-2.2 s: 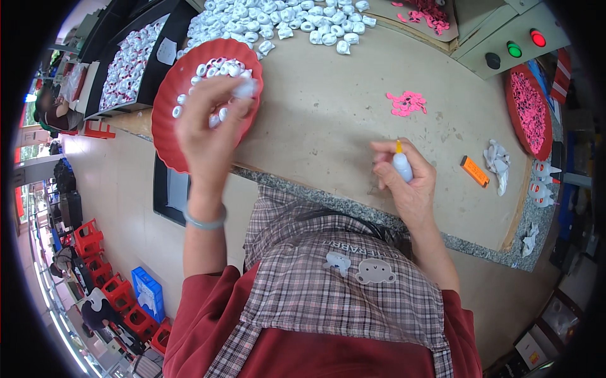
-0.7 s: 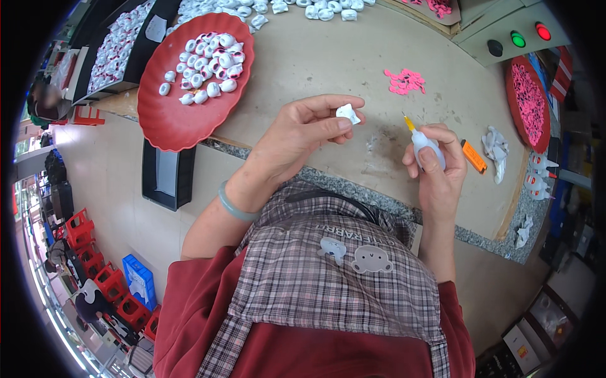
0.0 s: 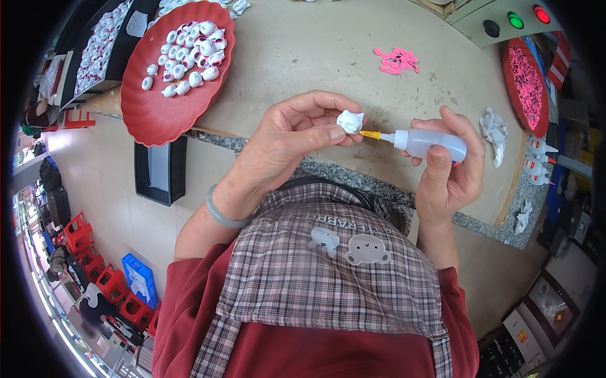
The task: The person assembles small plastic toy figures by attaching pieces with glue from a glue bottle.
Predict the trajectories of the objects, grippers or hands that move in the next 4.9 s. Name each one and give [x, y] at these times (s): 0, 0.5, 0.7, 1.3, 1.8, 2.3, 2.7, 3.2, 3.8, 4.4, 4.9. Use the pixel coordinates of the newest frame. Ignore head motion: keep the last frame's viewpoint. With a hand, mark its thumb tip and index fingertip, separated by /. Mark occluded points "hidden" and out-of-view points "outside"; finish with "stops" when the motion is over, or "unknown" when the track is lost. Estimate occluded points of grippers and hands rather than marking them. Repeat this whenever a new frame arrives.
glue bottle with yellow nozzle: [428, 145] [420, 146] [418, 145] [420, 143] [420, 144] [418, 144] [427, 140] [423, 139] [423, 140] [441, 126] [457, 98]
white toy cat head: [350, 122] [350, 123] [348, 124] [351, 126] [348, 123] [347, 121] [348, 120] [351, 121] [346, 117] [347, 115] [338, 115]
left hand: [342, 131]/[356, 108] [343, 132]/[356, 110] [342, 133]/[355, 112] [344, 134]/[356, 114] [342, 131]/[353, 111] [341, 130]/[352, 108] [339, 125]/[354, 107] [337, 125]/[355, 108] [333, 122]/[350, 100] [334, 119]/[352, 101] [328, 119]/[344, 102]
right hand: [437, 147]/[446, 108] [424, 148]/[438, 109] [411, 149]/[431, 115] [413, 145]/[433, 113] [422, 145]/[438, 110] [419, 147]/[435, 111] [435, 144]/[444, 107] [427, 138]/[440, 108] [424, 140]/[439, 110] [440, 126]/[454, 101] [437, 92]/[442, 88]

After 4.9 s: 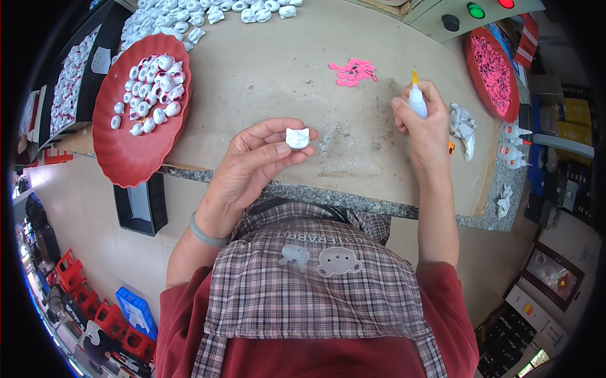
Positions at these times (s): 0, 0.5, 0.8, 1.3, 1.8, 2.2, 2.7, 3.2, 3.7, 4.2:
glue bottle with yellow nozzle: [418, 101] [387, 87] [397, 82] [415, 86] [405, 111] [361, 145] [355, 145] [352, 150] stops
white toy cat head: [297, 138] [298, 138] [300, 138] [300, 137] [307, 140] [314, 147] [317, 153] [314, 149] stops
tiny pink toy sunglasses: hidden hidden hidden [387, 88] [371, 111] [320, 159] [321, 160] [317, 157] stops
left hand: [287, 145]/[301, 124] [289, 144]/[302, 124] [289, 144]/[303, 124] [291, 144]/[305, 123] [298, 145]/[312, 124] [308, 156]/[316, 134] [311, 162]/[322, 143] [315, 158]/[319, 138] [313, 158]/[317, 139] [310, 154]/[315, 132]
right hand: [397, 98]/[402, 93] [385, 85]/[378, 73] [387, 87]/[389, 79] [401, 88]/[399, 80] [377, 116]/[378, 113] [331, 160]/[342, 136] [329, 158]/[341, 139] [327, 154]/[344, 139] stops

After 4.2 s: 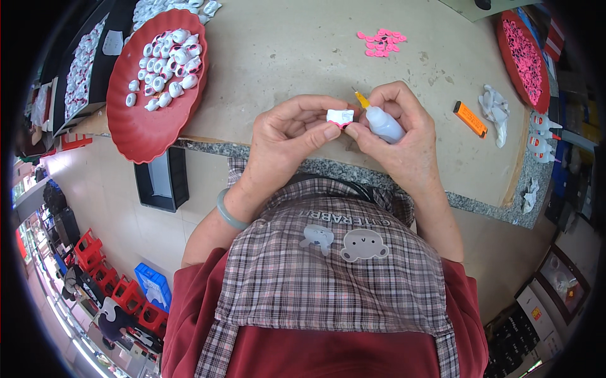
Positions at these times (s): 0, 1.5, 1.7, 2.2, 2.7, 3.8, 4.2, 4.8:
glue bottle with yellow nozzle: [383, 124] [386, 114] [395, 116] [405, 119] [415, 105] [426, 129] [420, 129] [423, 111]
white toy cat head: [340, 117] [332, 111] [306, 103] hidden hidden hidden hidden hidden
tiny pink toy sunglasses: [342, 126] [335, 119] [308, 108] hidden hidden hidden hidden hidden
white toy cat head: hidden hidden hidden hidden hidden hidden [329, 57] [333, 95]
left hand: [336, 126]/[343, 102] [329, 124]/[333, 98] [299, 114]/[304, 90] [157, 71]/[145, 51] [277, 43]/[287, 23] outside [325, 48]/[340, 38] [317, 98]/[339, 71]
right hand: [352, 125]/[372, 108] [367, 107]/[357, 100] [423, 85]/[371, 75] [426, 110]/[375, 96] [417, 106]/[393, 90] [416, 155]/[411, 103] [434, 143]/[419, 102] [427, 115]/[419, 85]

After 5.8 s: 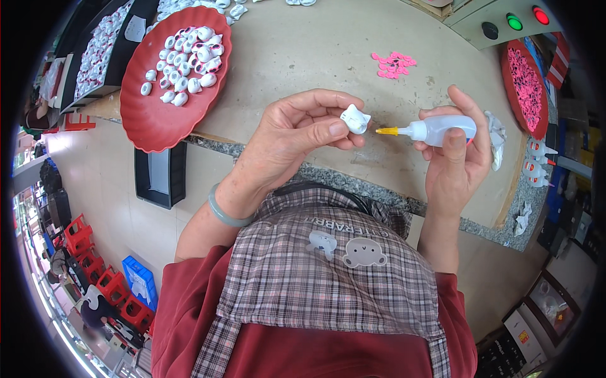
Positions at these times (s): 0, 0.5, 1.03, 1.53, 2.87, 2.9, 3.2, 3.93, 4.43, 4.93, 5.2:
glue bottle with yellow nozzle: [443, 129] [436, 141] [432, 138] hidden [435, 137] [436, 137] [435, 138] [434, 138] [428, 137] [450, 118] [443, 107]
white toy cat head: [355, 119] [355, 121] [356, 122] [356, 123] [353, 119] [354, 119] [354, 118] [351, 117] [351, 115] [346, 113] [341, 112]
right hand: [452, 124]/[451, 89] [449, 145]/[457, 97] [442, 143]/[451, 96] unknown

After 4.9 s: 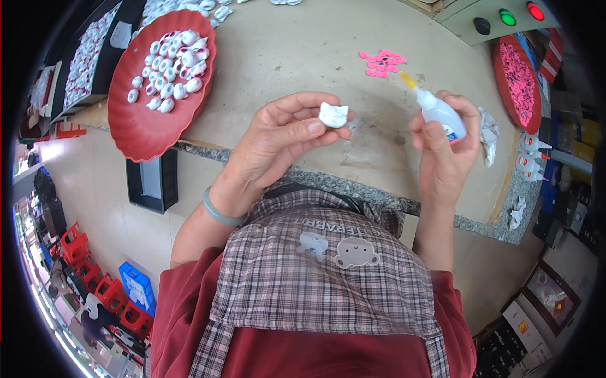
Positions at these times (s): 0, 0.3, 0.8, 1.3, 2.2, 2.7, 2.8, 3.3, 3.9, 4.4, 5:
glue bottle with yellow nozzle: [440, 117] [434, 105] [393, 80] [391, 96] [411, 121] [405, 119] [401, 121] [394, 128] [392, 133] [395, 144] [407, 146]
white toy cat head: [333, 115] [328, 114] [318, 112] [320, 114] [324, 116] [328, 116] [329, 116] [336, 113] [332, 113] [332, 116] [338, 118]
tiny pink toy sunglasses: hidden hidden hidden hidden [377, 116] [369, 111] [364, 114] [354, 122] [352, 123] [354, 127] [365, 135]
right hand: [442, 121]/[445, 95] [416, 100]/[424, 93] [378, 77]/[383, 68] [381, 97]/[383, 91] [384, 115]/[377, 107] [379, 112]/[378, 107] [375, 116]/[373, 110] [364, 121]/[372, 113] [357, 126]/[361, 113] [360, 129]/[369, 124] [371, 138]/[378, 134]

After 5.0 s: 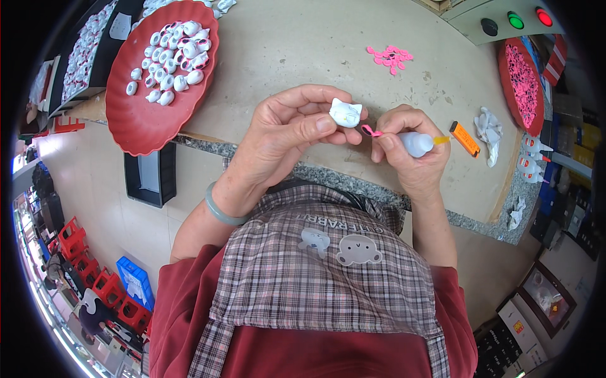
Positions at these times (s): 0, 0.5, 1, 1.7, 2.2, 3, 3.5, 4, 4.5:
glue bottle with yellow nozzle: [414, 144] [399, 128] [397, 130] [394, 149] [394, 148] [402, 157] [388, 142] [395, 135] [400, 141]
white toy cat head: [346, 113] [349, 117] [349, 120] [351, 126] [349, 132] [347, 129] [341, 127] [208, 60] hidden
tiny pink toy sunglasses: [371, 131] [355, 126] [353, 126] [353, 134] [351, 140] [343, 135] [345, 136] hidden hidden
left hand: [330, 117]/[349, 98] [341, 128]/[351, 103] [340, 127]/[351, 107] [345, 135]/[352, 114] [345, 142]/[351, 124] [328, 130]/[348, 114] [336, 136]/[344, 117] [212, 72]/[209, 52] outside
right hand: [377, 134]/[384, 130] [370, 125]/[369, 125] [366, 123]/[367, 126] [359, 133]/[374, 137] [359, 137]/[371, 140] [359, 146]/[376, 130] [350, 134]/[360, 128] [364, 131]/[367, 116] [368, 136]/[370, 127]

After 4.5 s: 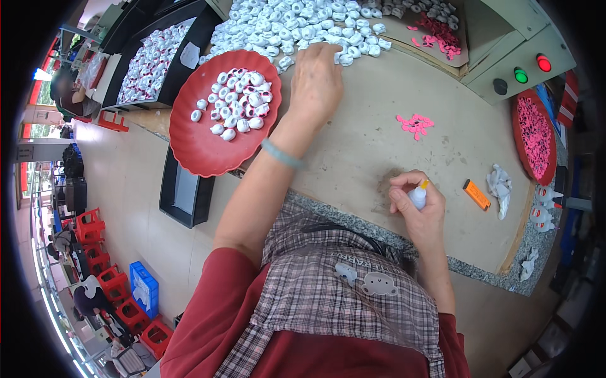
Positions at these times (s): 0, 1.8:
glue bottle with yellow nozzle: [418, 197] [432, 199]
left hand: [339, 68]/[342, 50] [363, 182]/[376, 167]
right hand: [392, 191]/[395, 184] [441, 203]/[451, 166]

